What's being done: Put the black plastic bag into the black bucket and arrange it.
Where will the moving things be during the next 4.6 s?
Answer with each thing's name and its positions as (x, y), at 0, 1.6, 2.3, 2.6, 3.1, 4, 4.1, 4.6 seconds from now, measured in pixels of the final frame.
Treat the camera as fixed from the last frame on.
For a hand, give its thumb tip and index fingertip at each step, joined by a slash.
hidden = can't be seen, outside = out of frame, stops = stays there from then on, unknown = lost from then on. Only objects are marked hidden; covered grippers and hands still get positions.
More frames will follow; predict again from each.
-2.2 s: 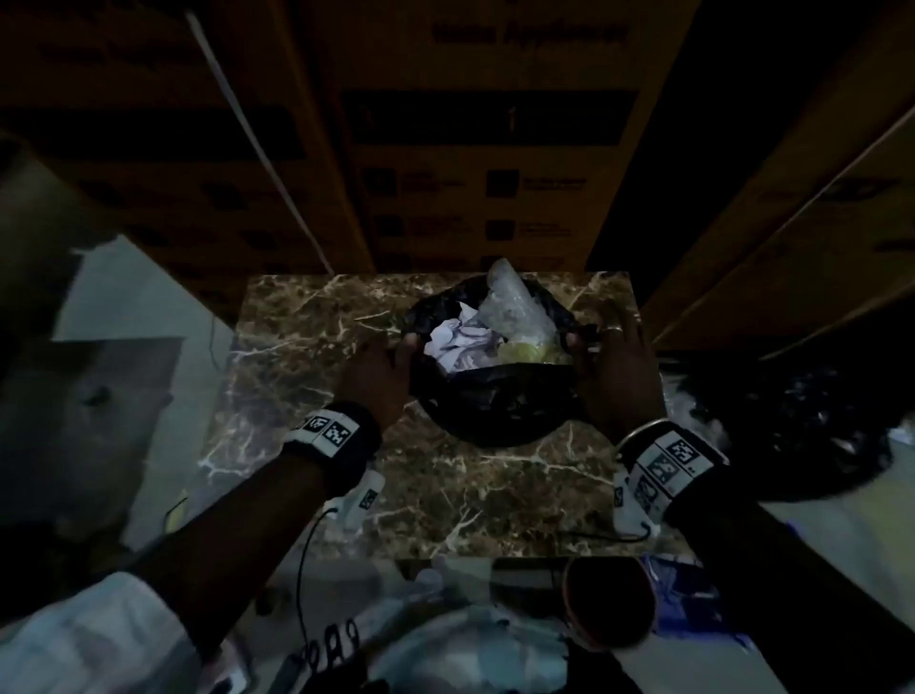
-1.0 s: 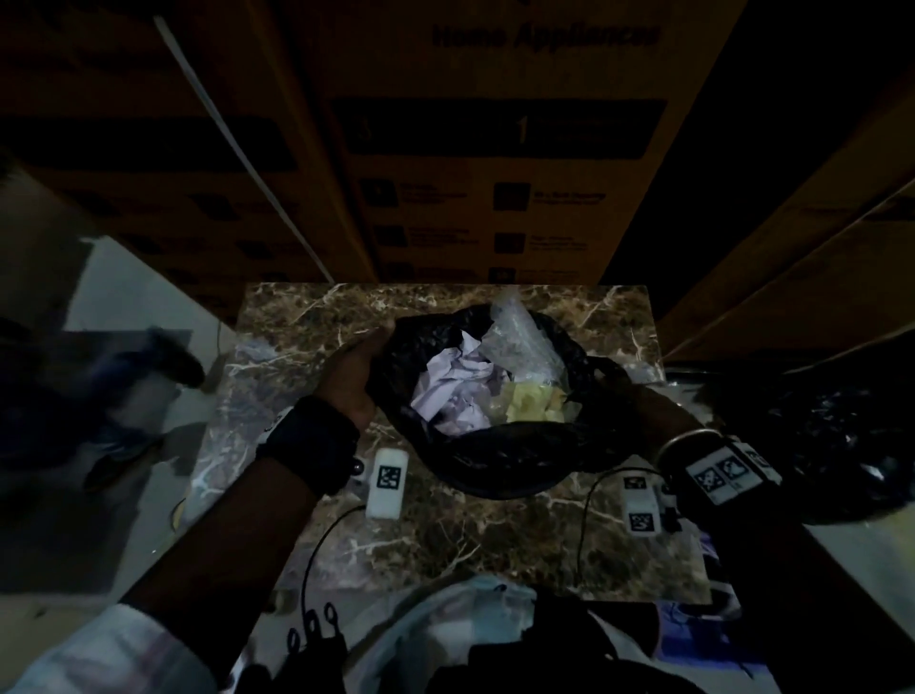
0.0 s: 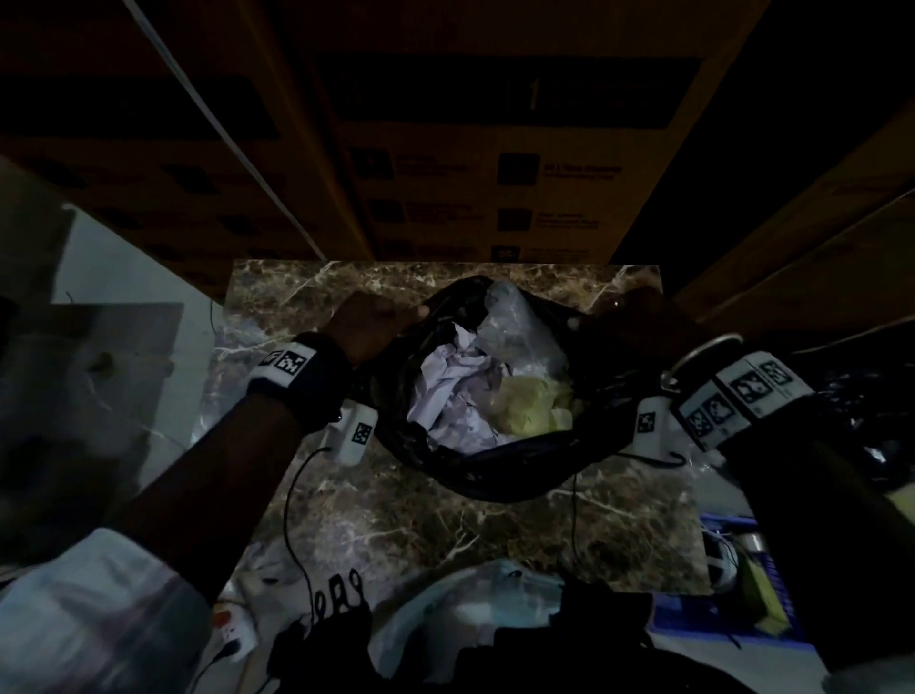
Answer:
black plastic bag: (497, 398) (474, 398) (501, 380) (500, 383) (489, 387) (500, 387) stops
left hand: (423, 302)/(400, 330) (333, 332)/(345, 322) (490, 341)/(499, 347) (491, 356)/(500, 355) (515, 381)/(523, 354) (451, 356)/(469, 342) (460, 368)/(475, 358) (493, 330)/(478, 356)
right hand: (572, 318)/(600, 319) (621, 380)/(625, 370) (541, 364)/(560, 338) (520, 379)/(551, 320) (506, 361)/(511, 357) (525, 416)/(510, 411) (527, 392)/(504, 394) (524, 444)/(501, 432)

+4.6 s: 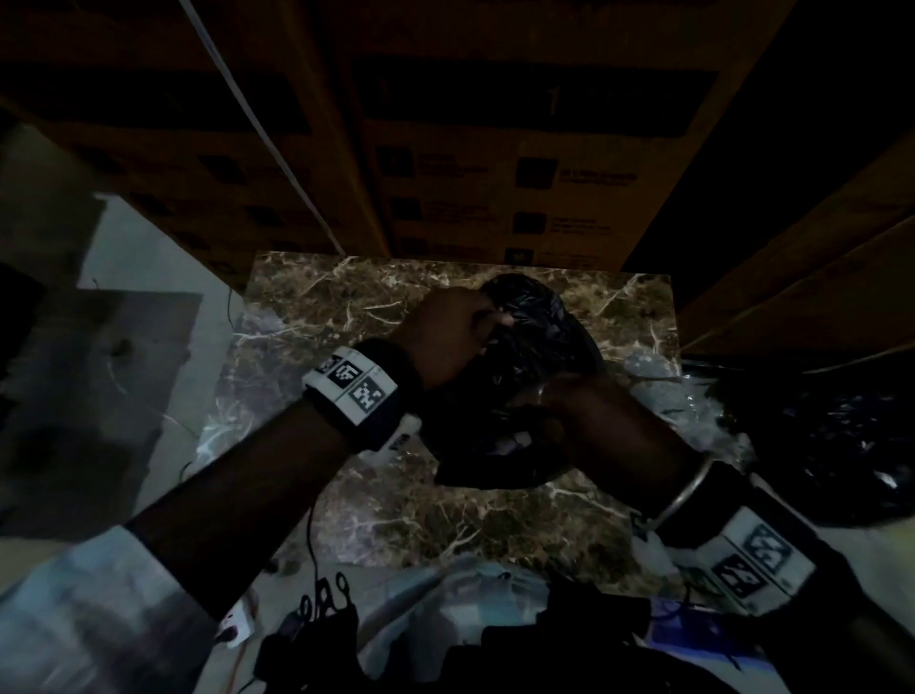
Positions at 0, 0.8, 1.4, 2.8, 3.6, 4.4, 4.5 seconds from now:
left hand: (506, 319)/(490, 344) (505, 377)/(501, 319) (514, 322)/(515, 326) (502, 347)/(495, 327) (519, 381)/(510, 320) (508, 367)/(492, 360) (501, 372)/(495, 379)
right hand: (531, 427)/(509, 416) (517, 343)/(510, 337) (491, 406)/(550, 351) (534, 344)/(537, 322) (525, 343)/(531, 329) (487, 402)/(497, 341) (500, 386)/(495, 346)

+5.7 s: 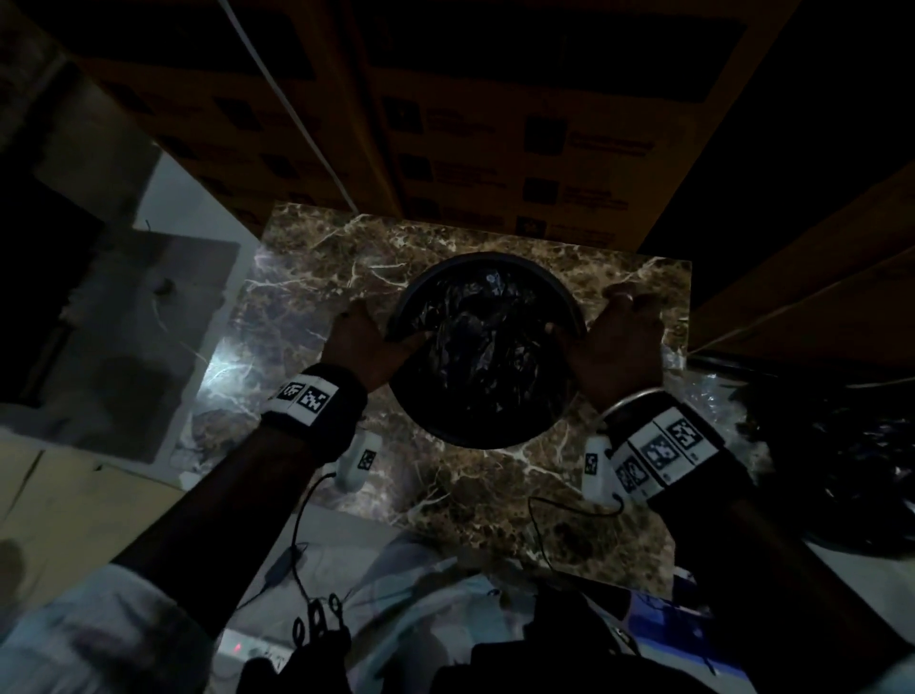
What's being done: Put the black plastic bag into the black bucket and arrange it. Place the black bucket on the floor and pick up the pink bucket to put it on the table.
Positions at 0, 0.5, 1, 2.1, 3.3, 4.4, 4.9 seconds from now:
black plastic bag: (485, 343) (481, 345) (539, 380) outside outside outside outside
black bucket: (486, 351) (482, 351) (542, 383) outside outside outside outside
left hand: (433, 334)/(368, 304) (424, 346)/(395, 315) (477, 345)/(462, 299) outside outside (570, 634)/(573, 646) (566, 550)/(562, 534)
right hand: (552, 322)/(611, 296) (557, 367)/(571, 365) (624, 436)/(636, 449) outside outside outside (614, 647)/(624, 652)

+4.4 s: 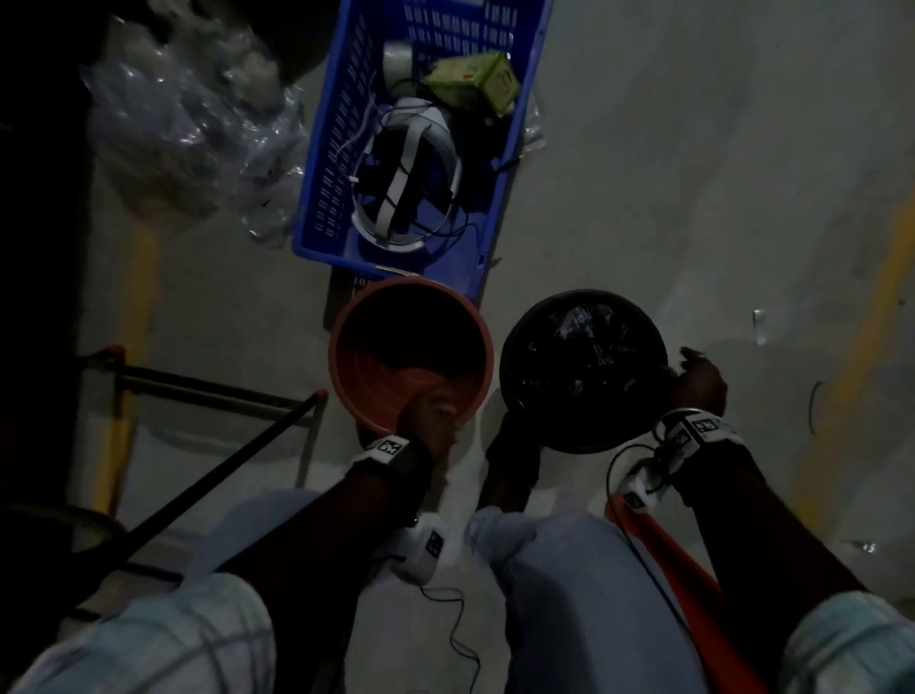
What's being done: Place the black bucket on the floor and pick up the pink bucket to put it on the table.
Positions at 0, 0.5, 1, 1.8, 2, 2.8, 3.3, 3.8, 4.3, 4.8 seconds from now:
left hand: (449, 412)/(457, 419) (333, 395)/(322, 390) (338, 410)/(335, 403) unknown
right hand: (675, 372)/(684, 354) (467, 337)/(482, 315) (493, 344)/(485, 332) unknown

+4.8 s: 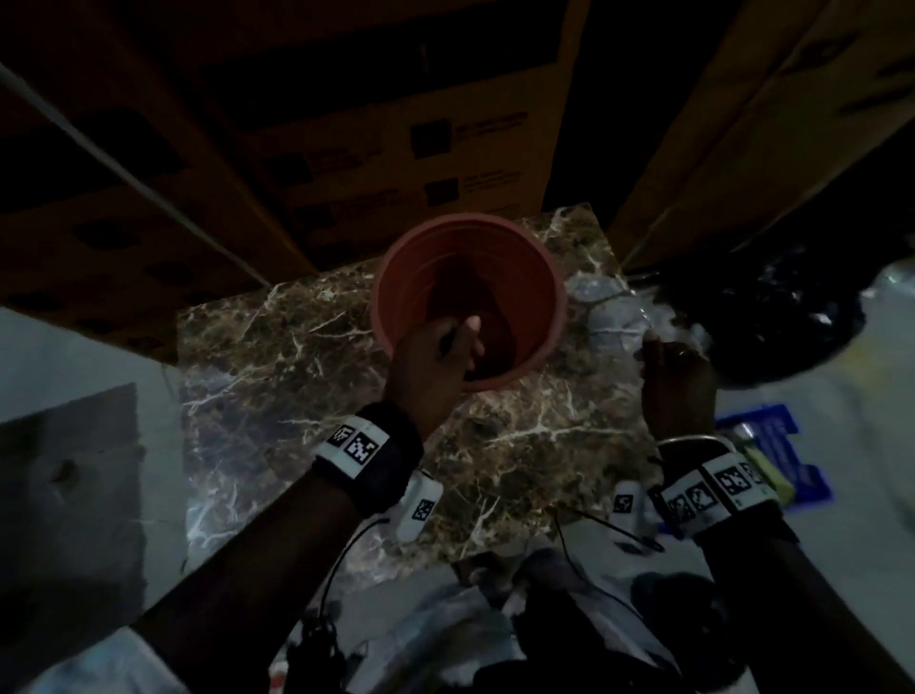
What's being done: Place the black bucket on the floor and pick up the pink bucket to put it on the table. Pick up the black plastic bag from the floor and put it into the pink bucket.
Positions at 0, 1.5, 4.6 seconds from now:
black plastic bag: (686, 627) (686, 627) (477, 207)
left hand: (476, 317)/(482, 358) (713, 633)/(700, 601) outside/(385, 23)
right hand: (656, 334)/(638, 366) (768, 677)/(775, 693) outside/(489, 33)

